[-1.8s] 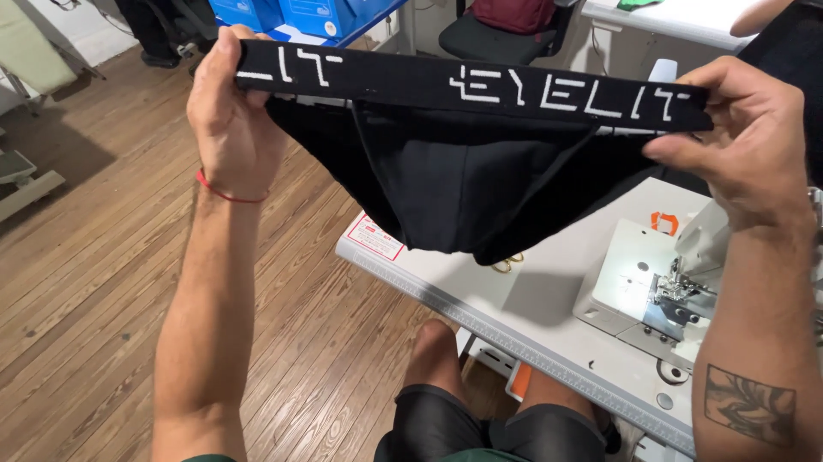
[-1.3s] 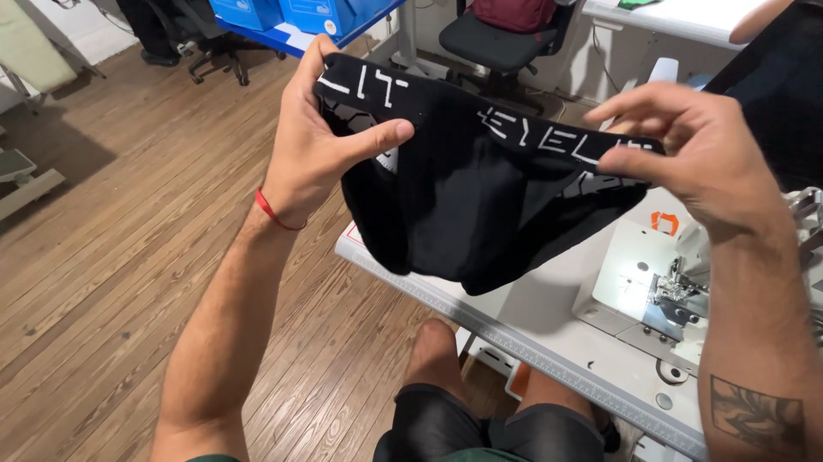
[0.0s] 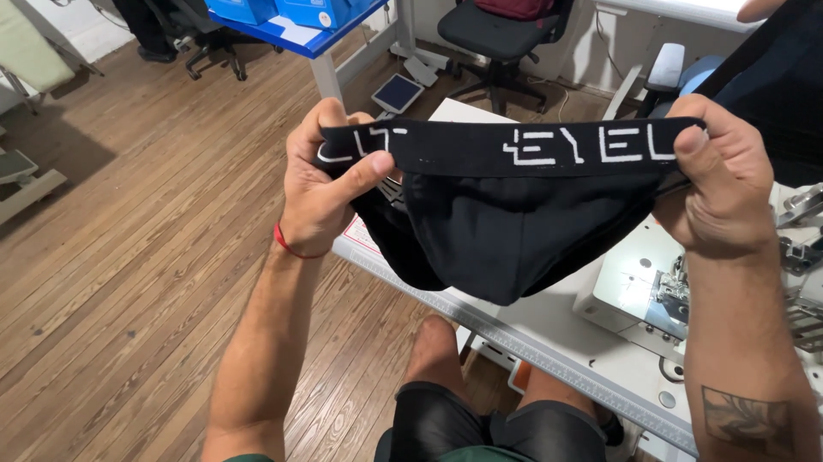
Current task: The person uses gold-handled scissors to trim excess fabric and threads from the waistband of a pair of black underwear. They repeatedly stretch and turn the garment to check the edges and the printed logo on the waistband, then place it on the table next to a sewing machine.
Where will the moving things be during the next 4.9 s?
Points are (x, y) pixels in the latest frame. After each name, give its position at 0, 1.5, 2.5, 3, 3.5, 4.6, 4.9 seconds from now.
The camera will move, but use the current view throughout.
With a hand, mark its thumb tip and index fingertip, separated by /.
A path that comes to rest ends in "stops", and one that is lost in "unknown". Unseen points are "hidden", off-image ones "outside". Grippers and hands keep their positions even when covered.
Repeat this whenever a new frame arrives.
black underwear with logo waistband: (502, 199) (521, 320) (505, 301) (492, 255) (442, 321) (458, 310) (461, 289)
left hand: (391, 157)/(337, 161) (437, 275)/(493, 264) (375, 300)/(407, 273) (370, 254)/(382, 253) (483, 225)/(485, 224) (467, 223)/(474, 216) (470, 247)/(474, 222)
right hand: (683, 130)/(666, 153) (544, 268)/(502, 260) (620, 287)/(582, 260) (608, 193)/(607, 175) (519, 270)/(517, 258) (500, 254)/(504, 248) (494, 250)/(490, 261)

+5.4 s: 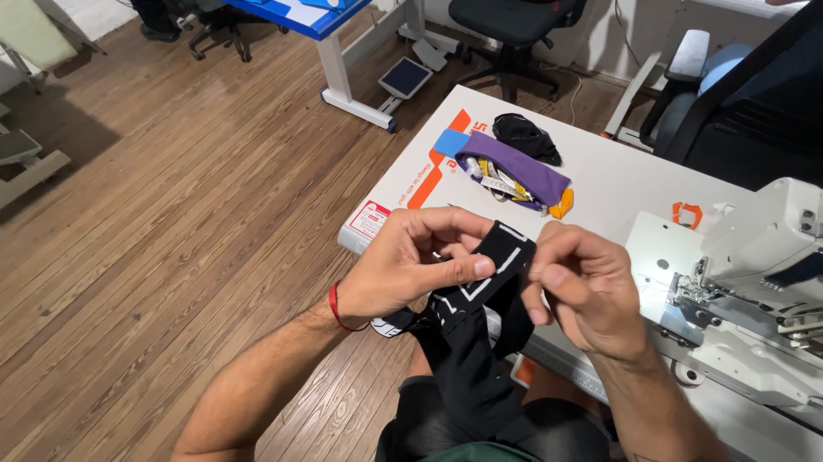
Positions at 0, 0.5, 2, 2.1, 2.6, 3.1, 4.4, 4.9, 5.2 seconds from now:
black underwear with logo waistband: (476, 314) (480, 305) (498, 317) (499, 317) (516, 342) (509, 337) (487, 309) (488, 335) (469, 350)
gold-handled scissors: (505, 238) (505, 238) (594, 220) (590, 273) (546, 291) (543, 288) (520, 243) (517, 250) (511, 251)
left hand: (488, 269)/(497, 235) (489, 278)/(494, 237) (487, 258)/(451, 247) (492, 260)/(455, 251) (515, 275)/(475, 263) (517, 268)/(476, 259) (471, 298)/(452, 232) (482, 311)/(482, 253) (499, 303)/(509, 271)
right hand: (547, 265)/(545, 278) (516, 287)/(526, 261) (568, 260)/(580, 225) (560, 325)/(566, 256) (516, 333)/(560, 255) (519, 318)/(564, 254) (528, 270)/(525, 239) (524, 260)/(518, 255) (521, 310)/(508, 310)

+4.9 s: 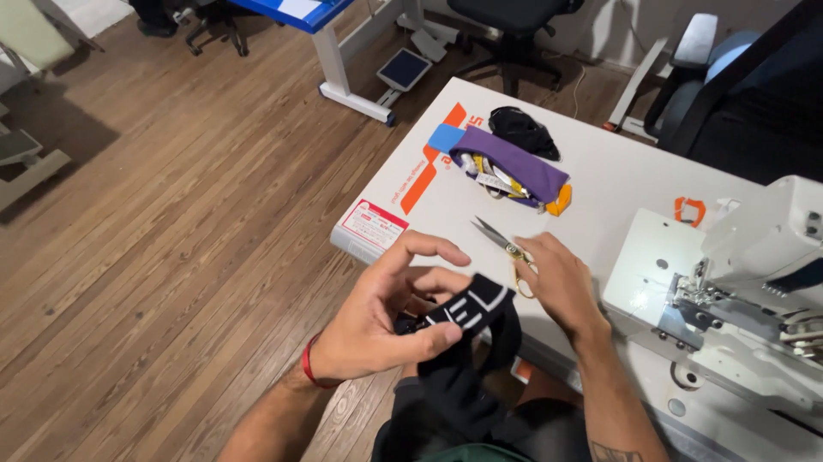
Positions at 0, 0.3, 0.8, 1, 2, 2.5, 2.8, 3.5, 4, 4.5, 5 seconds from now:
black underwear with logo waistband: (465, 353) (450, 363) (456, 338) (453, 335) (421, 314) (405, 332) (408, 338) (342, 224) (341, 137) (411, 191) (408, 201)
left hand: (460, 327)/(461, 264) (476, 320)/(488, 285) (432, 316)/(452, 266) (421, 298)/(444, 256) (435, 244)/(439, 255) (443, 276)/(439, 287) (376, 293)/(355, 299) (155, 206)/(165, 219) (136, 104)/(115, 79) (327, 162)/(315, 143) (382, 212)/(373, 196)
right hand: (518, 260)/(512, 254) (508, 319)/(496, 316) (512, 310)/(518, 319) (514, 301)/(518, 310) (466, 318)/(482, 314) (469, 317)/(451, 238) (463, 337)/(461, 316) (485, 168)/(494, 152) (474, 33)/(505, 14) (485, 140)/(492, 111) (431, 217)/(440, 220)

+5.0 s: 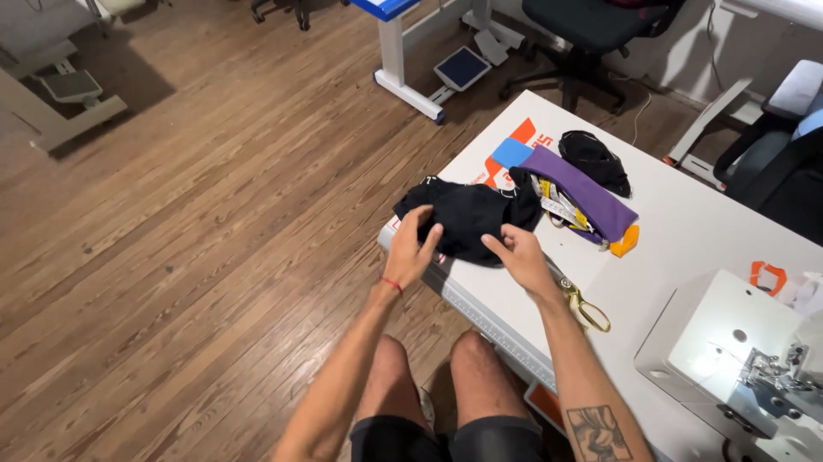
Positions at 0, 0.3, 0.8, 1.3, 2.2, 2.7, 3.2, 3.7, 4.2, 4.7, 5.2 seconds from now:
black underwear with logo waistband: (468, 218) (472, 224) (472, 239) (467, 237) (484, 247) (484, 271) (477, 272) (497, 276) (506, 295) (527, 342) (559, 404)
gold-handled scissors: (570, 290) (570, 290) (570, 290) (570, 290) (593, 283) (622, 293) stops
left hand: (441, 226)/(433, 207) (475, 266)/(456, 262) (429, 238)/(411, 251) (403, 188)/(393, 181) (483, 252)/(485, 218) (459, 236)/(463, 214) (451, 225)/(446, 221) (480, 252)/(473, 246) (501, 263)/(496, 266) (548, 329)/(519, 337) (563, 353)/(533, 383)
right hand: (488, 239)/(495, 242) (487, 251)/(493, 236) (527, 217)/(541, 216) (540, 182)/(552, 181) (582, 286)/(573, 272) (525, 246)/(530, 228) (483, 263)/(504, 224) (483, 251)/(485, 250) (517, 271)/(514, 280) (538, 315)/(533, 328) (585, 368)/(554, 387)

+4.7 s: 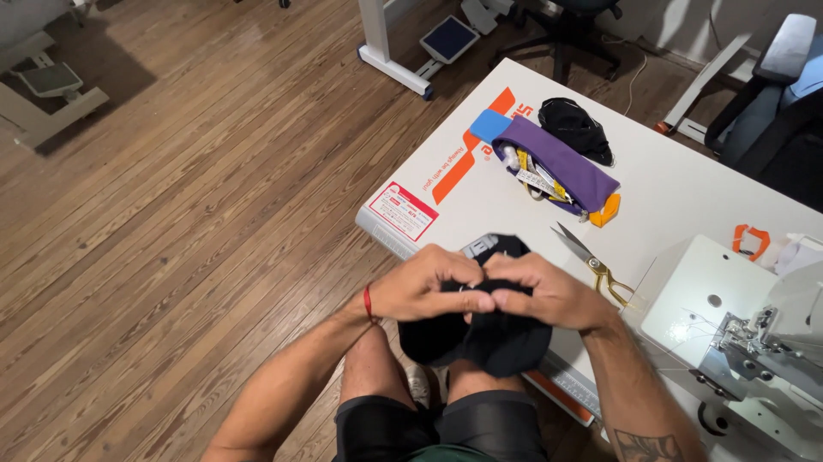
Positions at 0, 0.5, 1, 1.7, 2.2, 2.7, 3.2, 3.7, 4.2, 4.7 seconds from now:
black underwear with logo waistband: (476, 321) (493, 383) (499, 375) (485, 345) (458, 250) (440, 206) (471, 226) (458, 219) (449, 228) (448, 217)
left hand: (496, 306)/(469, 316) (489, 332)/(468, 363) (509, 348)/(486, 354) (472, 309)/(453, 318) (325, 204)/(311, 214) (255, 142)/(260, 152) (406, 157)/(400, 142) (444, 247)/(430, 243) (390, 190)/(397, 170) (381, 154)/(379, 141)
right hand: (489, 292)/(486, 306) (523, 345)/(500, 365) (519, 347)/(534, 360) (526, 342)/(523, 335) (614, 219)/(621, 206) (650, 125)/(631, 143) (553, 173)/(571, 145) (463, 270)/(470, 260) (536, 222)/(529, 191) (526, 199)/(539, 174)

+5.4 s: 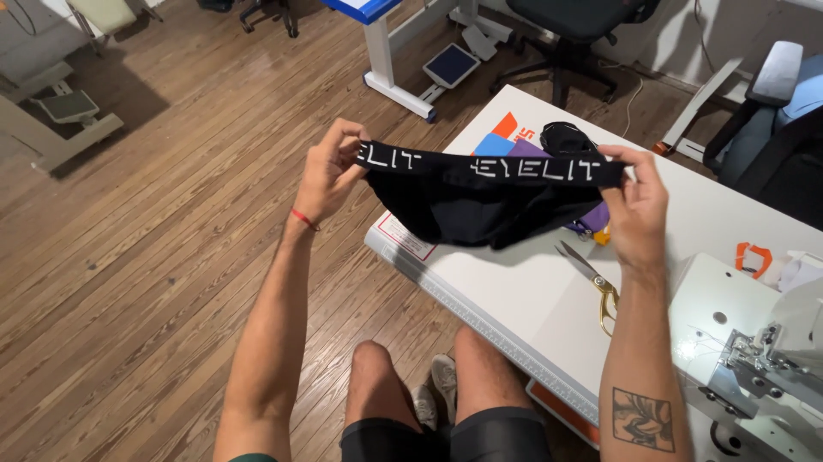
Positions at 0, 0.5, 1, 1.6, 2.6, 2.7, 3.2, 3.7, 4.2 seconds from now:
black underwear with logo waistband: (482, 195) (506, 267) (484, 258) (482, 251) (493, 271) (487, 270) (489, 269) (490, 257) (486, 262)
left hand: (376, 157)/(369, 141) (395, 206)/(396, 181) (435, 215)/(441, 185) (424, 204)/(427, 171) (440, 250)/(439, 232) (437, 247)/(439, 235) (440, 246)/(448, 225) (440, 239)/(446, 235) (437, 265)/(440, 253)
right hand: (597, 178)/(601, 147) (629, 199)/(612, 167) (486, 232)/(488, 215) (520, 218)/(511, 229) (487, 345)/(485, 316) (509, 318)/(505, 299) (516, 288)/(535, 261) (531, 269)/(524, 254) (520, 281)/(517, 282)

